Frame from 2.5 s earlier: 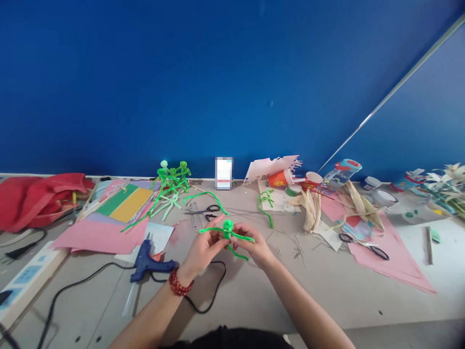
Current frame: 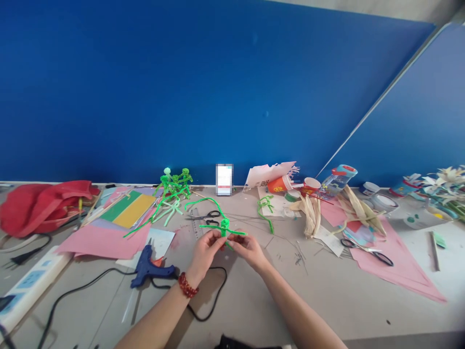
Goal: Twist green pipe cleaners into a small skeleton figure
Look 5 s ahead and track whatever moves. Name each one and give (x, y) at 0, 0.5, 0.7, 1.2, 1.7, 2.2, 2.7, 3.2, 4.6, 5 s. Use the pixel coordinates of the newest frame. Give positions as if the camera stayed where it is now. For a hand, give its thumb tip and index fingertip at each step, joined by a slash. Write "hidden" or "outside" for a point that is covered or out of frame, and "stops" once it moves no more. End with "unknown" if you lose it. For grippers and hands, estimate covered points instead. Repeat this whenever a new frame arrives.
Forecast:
green pipe cleaner skeleton figure: (225, 231) (231, 239) (232, 239) (226, 233) (216, 226) (210, 224) (208, 222) (216, 222) (238, 231) (240, 228)
left hand: (227, 238)/(222, 240) (232, 245)/(230, 252) (232, 246)/(232, 250) (229, 239)/(227, 239) (223, 235)/(220, 232) (217, 230)/(213, 228) (216, 229)/(211, 226) (221, 231)/(219, 230) (226, 242)/(224, 248) (226, 243)/(224, 249)
right hand: (229, 242)/(229, 242) (230, 241)/(235, 245) (230, 240)/(235, 244) (234, 236)/(232, 236) (236, 232)/(235, 241) (235, 233)/(230, 239) (232, 235)/(230, 244) (231, 235)/(230, 237) (235, 232)/(238, 235) (238, 229)/(242, 232)

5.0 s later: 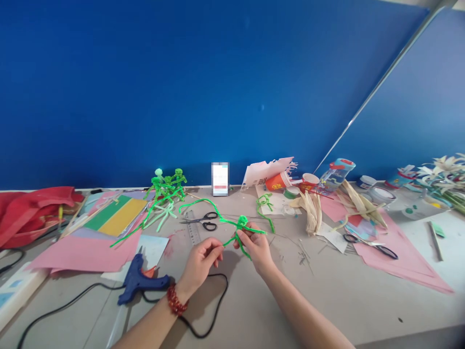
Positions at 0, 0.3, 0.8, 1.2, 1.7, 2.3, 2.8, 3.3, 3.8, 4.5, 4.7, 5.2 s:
green pipe cleaner skeleton figure: (240, 230) (239, 230) (234, 234) (222, 243) (214, 237) (202, 232) (200, 230) (193, 232) (203, 237) (212, 241) (216, 245) (215, 244)
long twisted green pipe cleaner: (204, 200) (204, 200) (204, 200) (204, 200) (204, 200) (204, 200) (203, 201) (208, 196) (249, 227) (251, 237) (254, 249) (262, 290)
left hand: (225, 247)/(223, 253) (223, 244)/(221, 253) (217, 239)/(219, 248) (224, 245)/(225, 243) (218, 240)/(217, 245) (207, 232)/(206, 238) (204, 232)/(205, 239) (195, 231)/(199, 235) (210, 236)/(212, 237) (222, 247)/(223, 244) (226, 252)/(226, 249) (221, 245)/(224, 251)
right hand: (238, 230)/(242, 234) (238, 231)/(242, 235) (233, 235)/(235, 240) (226, 245)/(228, 243) (223, 249)/(227, 254) (230, 243)/(236, 253) (217, 210)/(216, 210) (217, 199)/(215, 200) (259, 234)/(260, 239) (250, 245)/(245, 235) (233, 255)/(227, 247) (231, 254)/(229, 257)

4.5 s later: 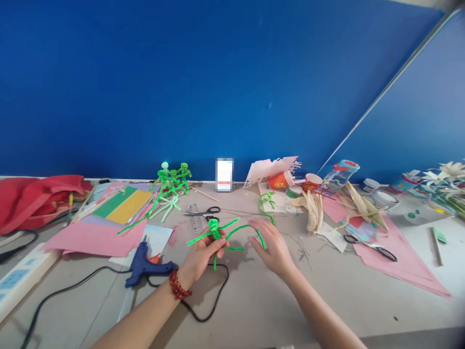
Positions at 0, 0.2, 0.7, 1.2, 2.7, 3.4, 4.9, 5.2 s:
green pipe cleaner skeleton figure: (215, 233) (219, 236) (218, 235) (216, 230) (228, 239) (228, 242) (228, 247) (229, 249)
long twisted green pipe cleaner: (254, 229) (257, 241) (264, 277) (266, 274) (260, 276) (254, 273) (249, 277) (264, 281)
left hand: (225, 238)/(225, 236) (229, 243)/(228, 241) (224, 237)/(226, 242) (221, 235)/(225, 232) (230, 245)/(228, 235) (230, 247)/(229, 246) (233, 245)/(231, 246) (235, 249)/(234, 251)
right hand: (252, 238)/(247, 229) (235, 246)/(230, 239) (233, 246)/(231, 248) (245, 239)/(245, 241) (239, 242)/(239, 242) (240, 239)/(235, 242) (235, 244)/(234, 245) (237, 246)/(239, 251)

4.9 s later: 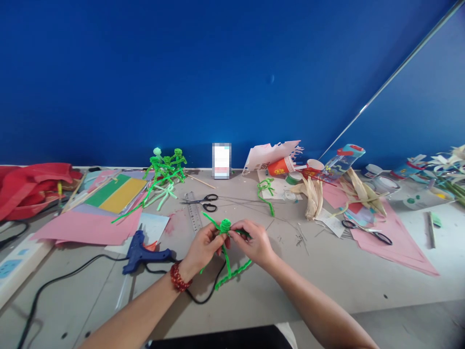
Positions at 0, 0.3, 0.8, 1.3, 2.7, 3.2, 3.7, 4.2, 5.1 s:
long twisted green pipe cleaner: (246, 266) (261, 270) (268, 279) (280, 281) (271, 283) (274, 286) (281, 286) (274, 293) (277, 291)
left hand: (230, 233)/(228, 234) (232, 238)/(230, 239) (230, 239)/(229, 241) (230, 236)/(228, 237) (229, 235)/(230, 236) (230, 236)/(235, 232) (230, 236)/(238, 225) stops
right hand: (232, 232)/(231, 233) (234, 234)/(236, 239) (235, 241)/(237, 247) (231, 236)/(232, 248) (231, 232)/(235, 234) (232, 233)/(235, 232) (231, 235)/(234, 235) (232, 233)/(231, 239) (232, 233)/(230, 245)

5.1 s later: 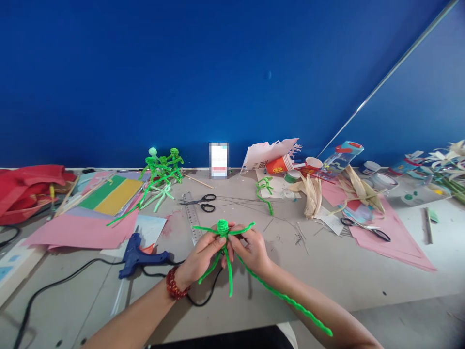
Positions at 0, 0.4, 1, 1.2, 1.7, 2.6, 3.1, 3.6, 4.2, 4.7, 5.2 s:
long twisted green pipe cleaner: (276, 293) (275, 291) (272, 278) (265, 280) (268, 291) (268, 290) (251, 211) (250, 207) (236, 228) (235, 240) (271, 286)
left hand: (227, 238)/(237, 225) (228, 236)/(234, 235) (224, 231)/(226, 234) (225, 234)/(228, 233) (225, 236)/(227, 236) (228, 236)/(223, 238) (226, 239)/(227, 244) (227, 235)/(224, 240) (224, 235)/(222, 243) (220, 231)/(217, 233) (221, 229)/(218, 235)
right hand: (230, 234)/(228, 246) (229, 235)/(227, 245) (235, 234)/(226, 231) (234, 237)/(226, 234) (233, 241)/(227, 239) (231, 245)/(225, 243) (231, 236)/(236, 240) (252, 229)/(253, 233) (239, 236)/(229, 228) (228, 240)/(223, 240) (235, 235)/(227, 235)

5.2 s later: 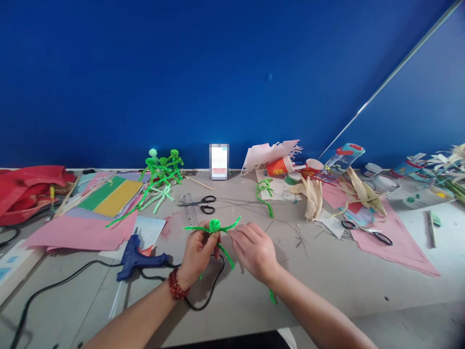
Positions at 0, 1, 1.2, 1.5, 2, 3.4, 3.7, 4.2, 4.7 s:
green pipe cleaner skeleton figure: (214, 234) (224, 246) (223, 244) (219, 238) (216, 233) (217, 237) (214, 234) (217, 235) (215, 239)
long twisted green pipe cleaner: (270, 291) (254, 252) (251, 257) (244, 258) (237, 245) (247, 254) (242, 236) (249, 280) (249, 283)
left hand: (220, 231)/(217, 238) (228, 244)/(225, 249) (227, 244)/(225, 248) (224, 237)/(222, 241) (219, 231)/(216, 238) (222, 237)/(218, 240) stops
right hand: (234, 237)/(226, 237) (232, 237)/(237, 240) (232, 240)/(236, 244) (227, 241)/(230, 248) (235, 246)/(228, 241) (226, 240)/(229, 248) (228, 238)/(227, 232) (230, 238)/(231, 239) (226, 236)/(231, 243)

